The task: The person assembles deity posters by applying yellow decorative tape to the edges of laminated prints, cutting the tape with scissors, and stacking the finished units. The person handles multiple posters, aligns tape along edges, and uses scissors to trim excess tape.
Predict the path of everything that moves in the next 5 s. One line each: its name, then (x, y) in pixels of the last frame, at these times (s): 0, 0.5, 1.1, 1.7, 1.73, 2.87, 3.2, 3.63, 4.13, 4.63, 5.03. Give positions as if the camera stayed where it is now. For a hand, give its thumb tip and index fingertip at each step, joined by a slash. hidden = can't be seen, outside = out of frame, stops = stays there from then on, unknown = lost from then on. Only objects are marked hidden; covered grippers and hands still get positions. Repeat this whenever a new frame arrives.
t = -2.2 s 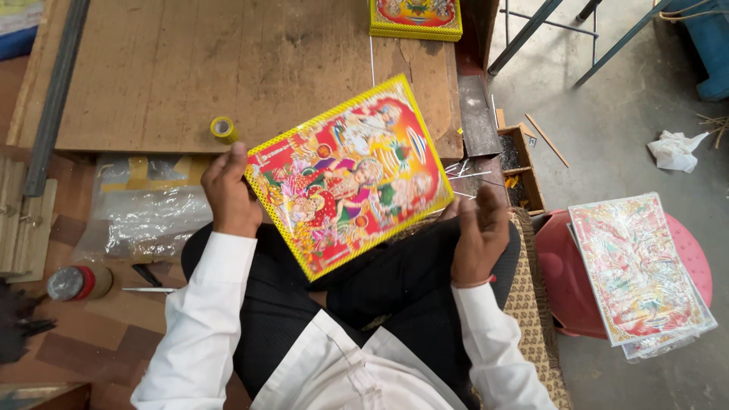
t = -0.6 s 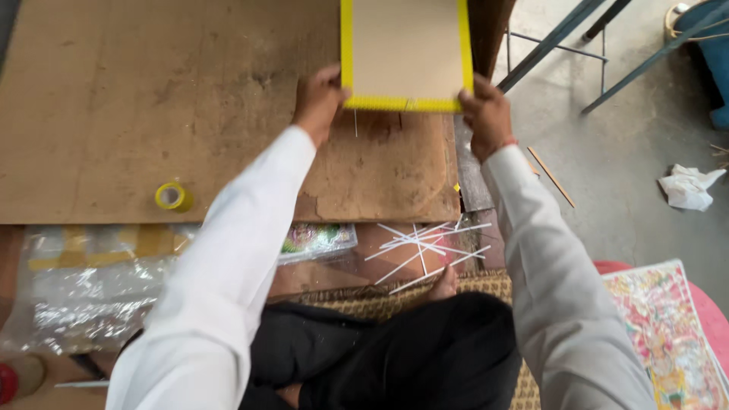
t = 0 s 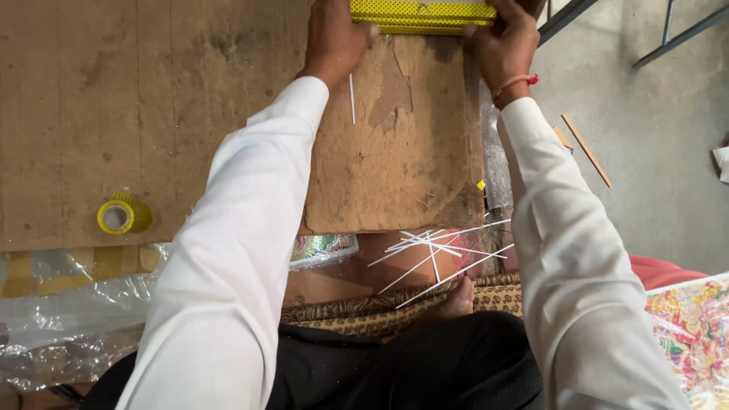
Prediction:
yellow-edged deity poster board: (424, 9) outside outside outside outside outside outside outside hidden hidden hidden
plain brown backing board: hidden hidden outside outside outside (345, 208) (403, 199) (324, 160) (302, 165) (310, 180) (310, 180)
left hand: (377, 17)/outside (363, 53)/(346, 1) outside outside outside (311, 285)/(286, 269) (279, 276)/(261, 263) (261, 232)/(250, 223) (261, 226)/(247, 210) (296, 309)/(267, 295) outside
right hand: (471, 14)/outside (472, 55)/(492, 20) (475, 233)/(485, 209) (477, 224)/(490, 198) (478, 223)/(491, 197) (355, 292)/(338, 283) (435, 260)/(449, 241) (398, 213)/(403, 193) (365, 232)/(392, 199) (391, 229)/(393, 227) (381, 236)/(384, 222)

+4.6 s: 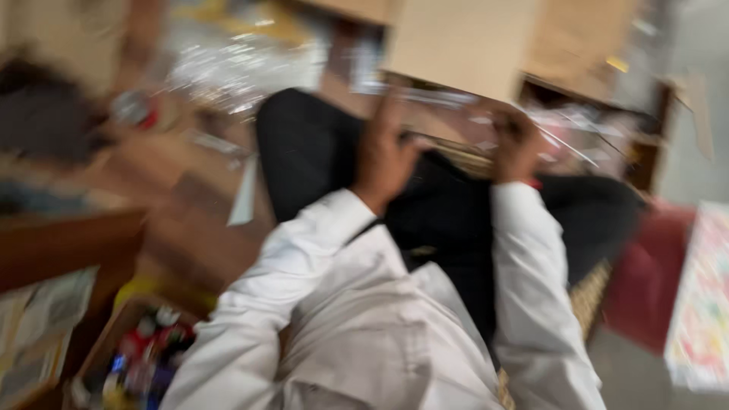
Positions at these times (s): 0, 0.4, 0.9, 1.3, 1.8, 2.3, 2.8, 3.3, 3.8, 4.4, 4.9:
stack of laminated deity prints: (389, 69) (389, 69) (389, 69) (389, 69) (395, 71) (414, 80) (405, 104) (407, 132) (438, 67) (446, 45) (446, 46)
left hand: (407, 138)/(393, 112) (196, 165)/(175, 150) (254, 178)/(243, 166) (355, 63)/(342, 41) (372, 53)/(373, 63) (371, 58)/(373, 57) (379, 122)/(377, 111) (377, 188)/(376, 134) (368, 47)/(366, 35) (522, 95)/(503, 77) (506, 84)/(489, 81)
right hand: (499, 115)/(501, 115) (487, 118)/(495, 107) (460, 136)/(470, 122) (456, 103)/(476, 84) (453, 96)/(457, 85) (462, 99)/(461, 90) (458, 143)/(451, 135) (549, 152)/(506, 143) (499, 117)/(503, 109) (509, 108)/(503, 107) (497, 102)/(493, 102)

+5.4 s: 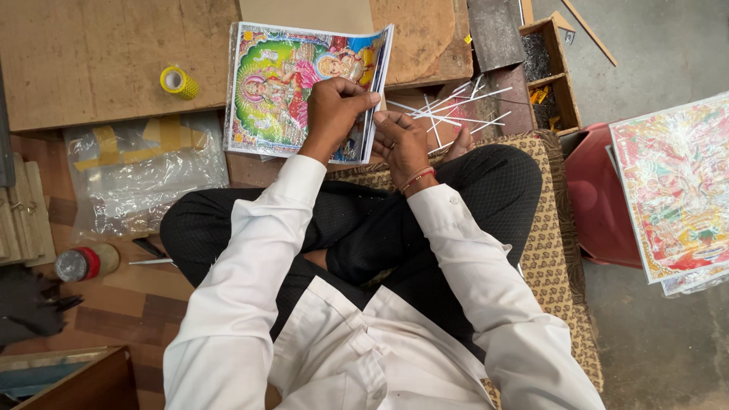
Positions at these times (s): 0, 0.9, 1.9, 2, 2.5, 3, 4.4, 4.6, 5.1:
stack of laminated deity prints: (303, 93) (273, 81) (716, 171) (680, 185) (670, 187) stops
green and blue deity print: hidden (381, 111) (246, 42) (263, 56) (303, 89) (333, 72) (309, 47) (311, 48) (314, 56)
green and blue deity print: hidden hidden hidden hidden hidden (259, 98) (105, 234) stops
left hand: (375, 97)/(364, 98) (452, 124)/(449, 121) (274, 62)/(268, 59) (294, 76)/(289, 74) (309, 150)/(289, 132) (295, 146)/(294, 135) (277, 138)/(265, 93) (287, 133)/(278, 99) (291, 135)/(277, 105)
right hand: (381, 114)/(378, 117) (375, 127)/(371, 113) (706, 262)/outside (689, 263)/(706, 258) (397, 110)/(421, 77) (410, 101)/(414, 97) (369, 128)/(380, 96) (375, 122)/(383, 96) (376, 122)/(386, 96)

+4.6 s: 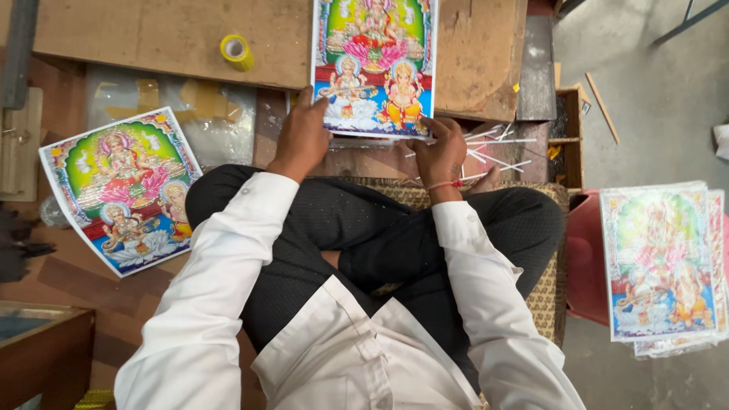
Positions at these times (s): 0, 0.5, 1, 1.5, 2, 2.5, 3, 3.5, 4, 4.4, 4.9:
green and blue deity print: (372, 59) (373, 67) (368, 56) (359, 71) (364, 91) (381, 88) (372, 104) (364, 109) (361, 118) stops
orange-handled scissors: hidden hidden hidden hidden hidden (508, 344) (533, 350) (417, 238) (413, 232) stops
left hand: (326, 131)/(327, 98) (330, 134)/(326, 102) (333, 134)/(311, 81) (314, 121)/(296, 103) (308, 126)/(306, 126) (338, 134)/(340, 138) (393, 174)/(398, 174) (400, 164)/(404, 163) (412, 171)/(411, 161) stops
right hand: (410, 142)/(424, 120) (412, 142)/(427, 120) (417, 129)/(431, 109) (408, 152)/(425, 126) (505, 327)/(514, 315) (497, 352)/(518, 338) (536, 343)/(524, 337) (424, 236)/(403, 238) (415, 236)/(404, 234) (409, 237)/(404, 233) (404, 240)/(402, 233)

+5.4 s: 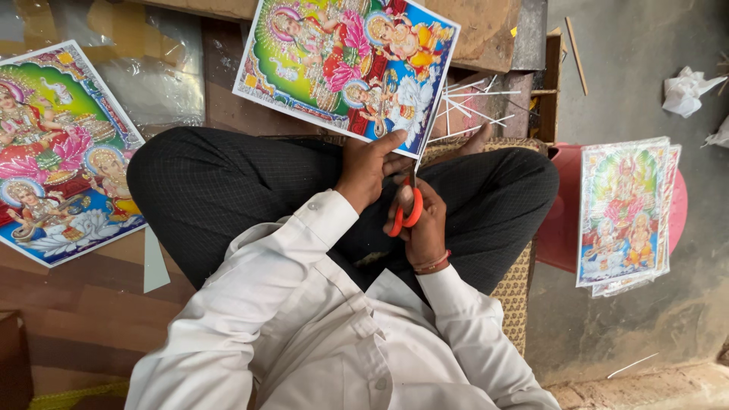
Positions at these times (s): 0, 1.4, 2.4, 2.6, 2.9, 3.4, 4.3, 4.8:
green and blue deity print: (347, 64) (341, 62) (346, 65) (344, 62) (354, 27) (346, 23) (347, 53) (347, 52)
orange-handled scissors: (412, 184) (416, 163) (431, 138) (433, 133) (448, 140) (424, 160) (402, 191) (402, 191)
left hand: (401, 134)/(395, 116) (398, 141)/(390, 116) (393, 150)/(387, 125) (393, 145)/(386, 125) (340, 112)/(341, 104) (383, 119)/(383, 120) (389, 122)/(389, 114) (390, 123)/(390, 117)
right hand: (403, 189)/(393, 182) (414, 156)/(403, 173) (433, 122)/(415, 138) (428, 125)/(415, 138) (435, 132)/(428, 130) (423, 165)/(404, 170) (398, 198)/(382, 190) (394, 196)/(382, 189)

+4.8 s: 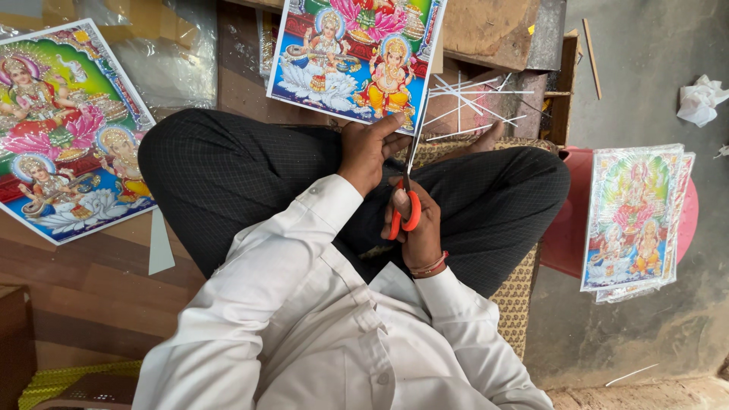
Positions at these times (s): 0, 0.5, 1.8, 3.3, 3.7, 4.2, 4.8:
green and blue deity print: (359, 43) (358, 40) (374, 39) (381, 44) (383, 48) (379, 56) (374, 60)
orange-handled scissors: (408, 184) (407, 186) (419, 151) (440, 132) (448, 125) (455, 115) (453, 113)
left hand: (399, 116)/(399, 110) (398, 118)/(397, 111) (405, 132)/(402, 113) (408, 140)/(405, 117) (407, 144)/(404, 124) (403, 152)/(401, 135) (392, 157)/(389, 144)
right hand: (399, 189)/(388, 182) (396, 191)/(388, 183) (426, 142)/(407, 161) (446, 111)/(428, 129) (447, 105)/(431, 124) (459, 93)/(439, 112) (458, 94)/(437, 105)

